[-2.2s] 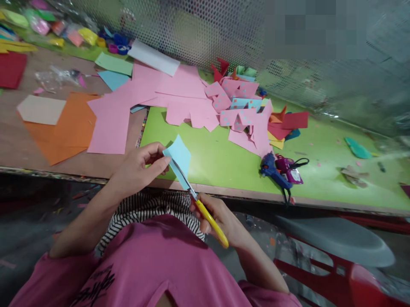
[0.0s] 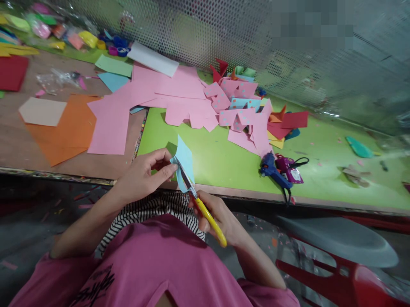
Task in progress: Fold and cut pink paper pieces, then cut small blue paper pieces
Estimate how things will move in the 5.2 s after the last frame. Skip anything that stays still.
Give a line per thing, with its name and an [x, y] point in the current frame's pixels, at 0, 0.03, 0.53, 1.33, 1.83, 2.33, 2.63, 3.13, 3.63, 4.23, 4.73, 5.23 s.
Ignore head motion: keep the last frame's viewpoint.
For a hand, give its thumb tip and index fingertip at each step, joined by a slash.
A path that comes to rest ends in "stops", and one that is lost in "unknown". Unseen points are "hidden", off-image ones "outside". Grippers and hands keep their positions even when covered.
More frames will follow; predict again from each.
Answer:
scissors with yellow and red handles: [197, 200] [197, 200] [197, 201] [202, 178] [220, 154] [230, 159] stops
small light blue paper strip: [179, 175] [179, 175] [176, 173] [171, 153] [179, 148] [177, 143] [180, 145] [183, 156] [178, 147] [184, 160] [187, 159] [186, 162]
left hand: [177, 164]/[168, 171] [177, 164]/[169, 171] [177, 161]/[170, 177] [169, 148]/[166, 161] [180, 147]/[175, 153] [176, 141]/[172, 147] [179, 143]/[177, 152] [186, 162]/[181, 160] [185, 148]/[177, 156] [193, 159]/[183, 166] [191, 168]/[186, 166] [186, 169]/[184, 168]
right hand: [200, 227]/[191, 211] [200, 227]/[192, 211] [193, 222]/[191, 211] [193, 189]/[202, 182] [210, 163]/[208, 158] [193, 154]/[189, 160] [188, 156]/[188, 164] [187, 166]/[188, 176] [192, 159]/[188, 154] [185, 168]/[183, 167] [186, 160]/[190, 161] [186, 160]/[190, 163]

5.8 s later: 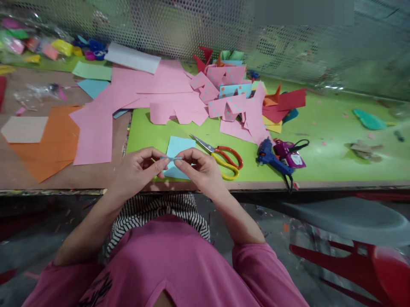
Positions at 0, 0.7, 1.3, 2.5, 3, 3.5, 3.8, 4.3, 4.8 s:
scissors with yellow and red handles: [215, 152] [215, 152] [216, 153] [197, 171] [197, 170] [198, 170] [206, 167] [228, 158] [215, 153]
small light blue paper strip: [172, 159] [171, 150] [158, 140] [161, 143] [162, 142] [162, 142] [160, 142] [163, 147] [180, 161]
left hand: [170, 160]/[167, 163] [178, 152]/[171, 151] [163, 142]/[153, 143] [165, 141]/[156, 146] [168, 139]/[157, 146] [168, 140]/[158, 146] [167, 140]/[156, 146] [169, 147]/[156, 151] [185, 161]/[175, 163]
right hand: [173, 160]/[176, 162] [176, 152]/[177, 158] [227, 166]/[223, 154] [197, 190]/[200, 181] [193, 189]/[201, 180] [190, 188]/[202, 179] [195, 184]/[209, 177] [227, 167]/[229, 156] [203, 166]/[201, 156]

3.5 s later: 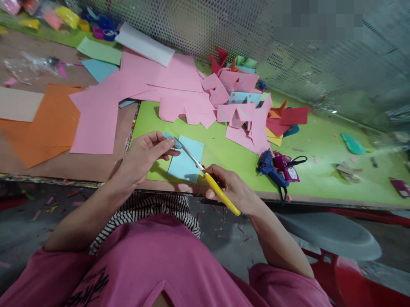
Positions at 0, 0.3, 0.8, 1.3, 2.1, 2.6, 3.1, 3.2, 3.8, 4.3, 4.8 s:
scissors with yellow and red handles: [206, 174] [213, 172] [230, 164] [227, 160] [228, 164] [208, 174] [219, 162] [221, 172] [224, 192] stops
small light blue paper strip: [173, 141] [171, 141] [174, 147] [190, 163] [189, 169] [190, 179] [189, 166] [183, 159] stops
left hand: [180, 140]/[167, 145] [179, 140]/[166, 145] [182, 148]/[166, 150] [196, 165]/[184, 165] [195, 170]/[179, 169] [191, 187]/[188, 185] [195, 167]/[186, 167] [190, 159]/[179, 159] [187, 152]/[178, 157] stops
right hand: [197, 193]/[206, 183] [202, 189]/[213, 182] [228, 173]/[232, 162] [212, 172]/[211, 161] [230, 175]/[233, 164] [191, 188]/[207, 168] [199, 181]/[212, 163] [209, 192]/[210, 173] [227, 210]/[213, 196] [228, 213]/[214, 197] [231, 210]/[212, 196]

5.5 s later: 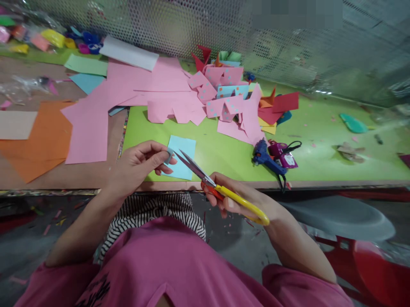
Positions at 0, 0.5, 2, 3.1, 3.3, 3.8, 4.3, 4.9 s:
scissors with yellow and red handles: [215, 186] [216, 187] [218, 154] stops
small light blue paper strip: [169, 155] [169, 156] [182, 156] [181, 164] stops
left hand: [170, 152]/[167, 155] [170, 152]/[166, 156] [191, 156]/[175, 164] [177, 164]/[178, 169] [176, 166]/[177, 170] [177, 167]/[176, 173] [181, 167]/[181, 169] [182, 169]/[173, 172]
right hand: [223, 202]/[207, 194] [225, 205]/[208, 195] [187, 164]/[174, 168] [181, 165]/[187, 166] [179, 167]/[185, 165] [179, 170]/[178, 162] [184, 164]/[188, 164] [182, 169]/[180, 158]

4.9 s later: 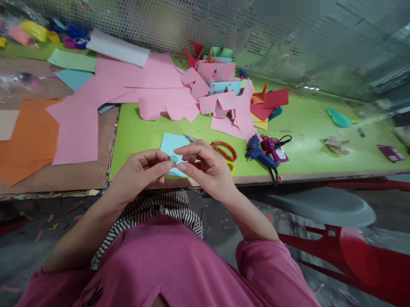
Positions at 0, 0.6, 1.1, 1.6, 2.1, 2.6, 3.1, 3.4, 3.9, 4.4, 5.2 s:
scissors with yellow and red handles: [212, 147] [212, 147] [212, 147] [212, 147] [212, 147] [212, 147] [212, 147] [212, 147] [212, 147] [210, 149] [209, 182]
small light blue paper strip: [176, 159] [177, 169] [177, 171] [174, 165] [173, 160] [174, 162] [173, 168] [172, 176] [174, 160] [169, 157] [163, 156]
left hand: [175, 165]/[167, 169] [175, 172]/[172, 176] [176, 174]/[171, 178] [171, 166]/[169, 173] [170, 162]/[167, 164] [177, 166]/[171, 166] [174, 169]/[168, 168] [173, 179]/[166, 176] [178, 162]/[172, 161] [174, 155]/[166, 156] [166, 157]/[164, 150]
right hand: [176, 165]/[173, 155] [171, 176]/[171, 167] [171, 180]/[171, 170] [170, 168]/[178, 169] [171, 160]/[176, 163] [172, 166]/[170, 152] [171, 172]/[171, 163] [180, 173]/[175, 174] [179, 167]/[173, 172] [213, 159]/[215, 148] [220, 202]/[200, 194]

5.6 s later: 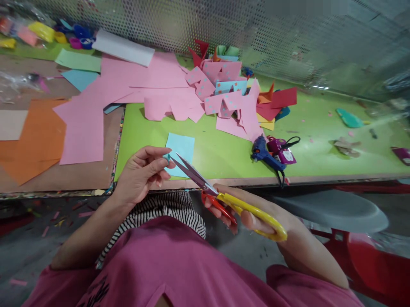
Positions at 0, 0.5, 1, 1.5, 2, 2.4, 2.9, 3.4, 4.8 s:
scissors with yellow and red handles: [218, 195] [218, 204] [223, 163] [221, 155] stops
small light blue paper strip: [168, 158] [173, 172] [165, 162] [178, 167] [178, 171] stops
left hand: [172, 159]/[167, 152] [174, 177]/[174, 167] [167, 162]/[161, 161] [180, 164]/[171, 165] [184, 174]/[175, 175] [180, 168]/[175, 167] [176, 170]/[176, 171] [174, 174]/[176, 174] [173, 172]/[174, 172]
right hand: [247, 216]/[206, 209] [247, 226]/[210, 216] [218, 177]/[224, 167] [196, 175]/[188, 185] [183, 177]/[177, 186] [179, 174]/[180, 177] [179, 170]/[183, 173] stops

